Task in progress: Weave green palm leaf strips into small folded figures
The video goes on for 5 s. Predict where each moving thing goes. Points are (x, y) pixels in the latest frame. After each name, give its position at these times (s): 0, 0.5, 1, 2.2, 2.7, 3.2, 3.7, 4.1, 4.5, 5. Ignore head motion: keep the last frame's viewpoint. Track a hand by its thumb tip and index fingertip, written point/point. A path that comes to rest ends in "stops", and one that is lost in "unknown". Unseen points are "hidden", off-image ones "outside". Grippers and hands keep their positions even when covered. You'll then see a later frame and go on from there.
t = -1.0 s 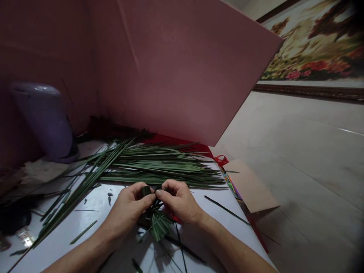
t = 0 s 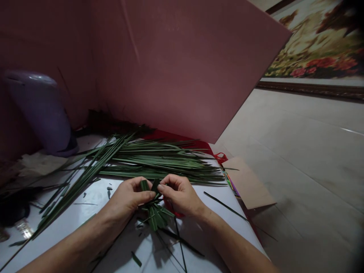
right hand: (159, 187)/(161, 189) (162, 189)/(165, 188) (161, 191)/(165, 192) (163, 186)/(169, 191) (158, 190)/(165, 190) (161, 189)/(165, 191) (158, 191)/(166, 192) (160, 189)/(168, 192) (159, 188)/(166, 192) (156, 191)/(163, 194)

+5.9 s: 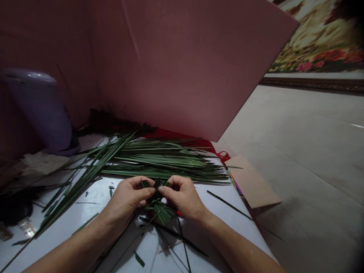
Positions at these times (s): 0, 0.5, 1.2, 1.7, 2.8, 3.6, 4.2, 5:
left hand: (159, 189)/(154, 184) (160, 190)/(156, 188) (158, 187)/(153, 184) (160, 190)/(155, 182) (160, 189)/(153, 182) (162, 196)/(157, 185) stops

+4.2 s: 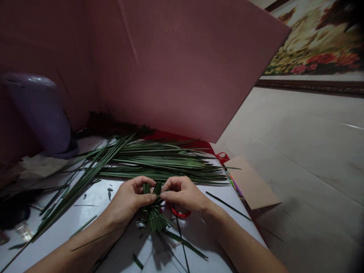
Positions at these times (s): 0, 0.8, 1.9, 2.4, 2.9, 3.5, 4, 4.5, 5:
left hand: (159, 194)/(155, 185) (160, 197)/(156, 184) (161, 189)/(159, 193) (160, 188)/(158, 195) (159, 187)/(154, 185) (158, 187)/(154, 191) (159, 185)/(151, 189) (162, 199)/(157, 187) (161, 192)/(156, 185)
right hand: (162, 196)/(164, 195) (160, 194)/(164, 193) (162, 190)/(162, 189) (161, 190)/(162, 191) (160, 188)/(160, 190) (160, 190)/(162, 193) (162, 188)/(161, 191) (166, 186)/(164, 187) (164, 186)/(163, 187)

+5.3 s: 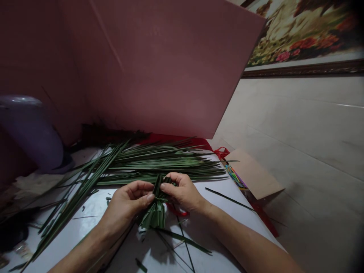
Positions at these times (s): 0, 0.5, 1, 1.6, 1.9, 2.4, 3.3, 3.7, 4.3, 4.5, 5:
woven green palm leaf figure: (156, 203) (156, 202) (159, 204) (161, 206) (163, 201) (161, 199) (157, 205) (157, 205) (154, 205) (154, 201) (153, 204)
left hand: (157, 194)/(153, 187) (162, 198)/(162, 195) (163, 205)/(165, 202) (165, 208)/(169, 204) (164, 201)/(161, 200) (160, 194)/(156, 204) (158, 192)/(154, 201) (157, 193)/(155, 198) (155, 189)/(156, 198) (151, 185)/(151, 193) (151, 185)/(146, 184)
right hand: (160, 186)/(160, 186) (160, 189)/(161, 187) (160, 187)/(164, 193) (160, 191)/(164, 198) (162, 186)/(164, 188) (164, 182)/(163, 185) (161, 184)/(166, 196) (161, 190)/(163, 196) (159, 189)/(160, 194) (160, 185)/(160, 189) (159, 188)/(159, 193)

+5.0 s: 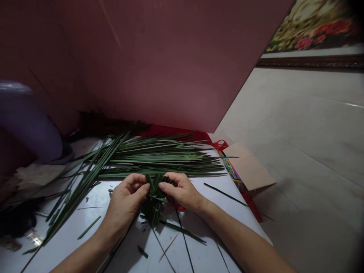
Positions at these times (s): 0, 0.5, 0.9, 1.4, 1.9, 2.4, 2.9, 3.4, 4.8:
left hand: (153, 183)/(147, 181) (151, 188)/(157, 183) (156, 188)/(150, 184) (155, 186)/(153, 190) (156, 187)/(153, 191) (157, 186)/(154, 189) (158, 187)/(154, 192) (157, 186)/(157, 192) (156, 184)/(153, 189)
right hand: (160, 185)/(159, 189) (160, 183)/(158, 188) (160, 184)/(159, 189) (159, 183)/(163, 185) (160, 187)/(164, 187) (160, 187)/(166, 187) (160, 189)/(167, 189) (160, 189)/(169, 189) (162, 186)/(172, 188)

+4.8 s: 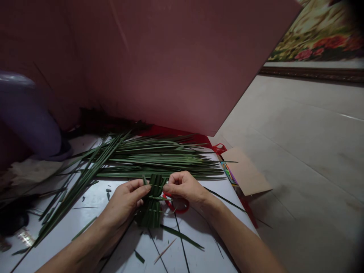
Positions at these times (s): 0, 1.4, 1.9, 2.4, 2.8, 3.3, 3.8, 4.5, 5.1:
woven green palm leaf figure: (152, 200) (149, 201) (151, 201) (151, 201) (152, 204) (156, 205) (155, 204) (153, 209) (152, 209)
right hand: (162, 188)/(172, 191) (159, 190)/(166, 193) (161, 196)/(166, 195) (162, 186)/(169, 189) (160, 188)/(163, 186) (158, 187)/(162, 186) (159, 185)/(163, 188) (160, 188)/(162, 193) (159, 191)/(159, 193)

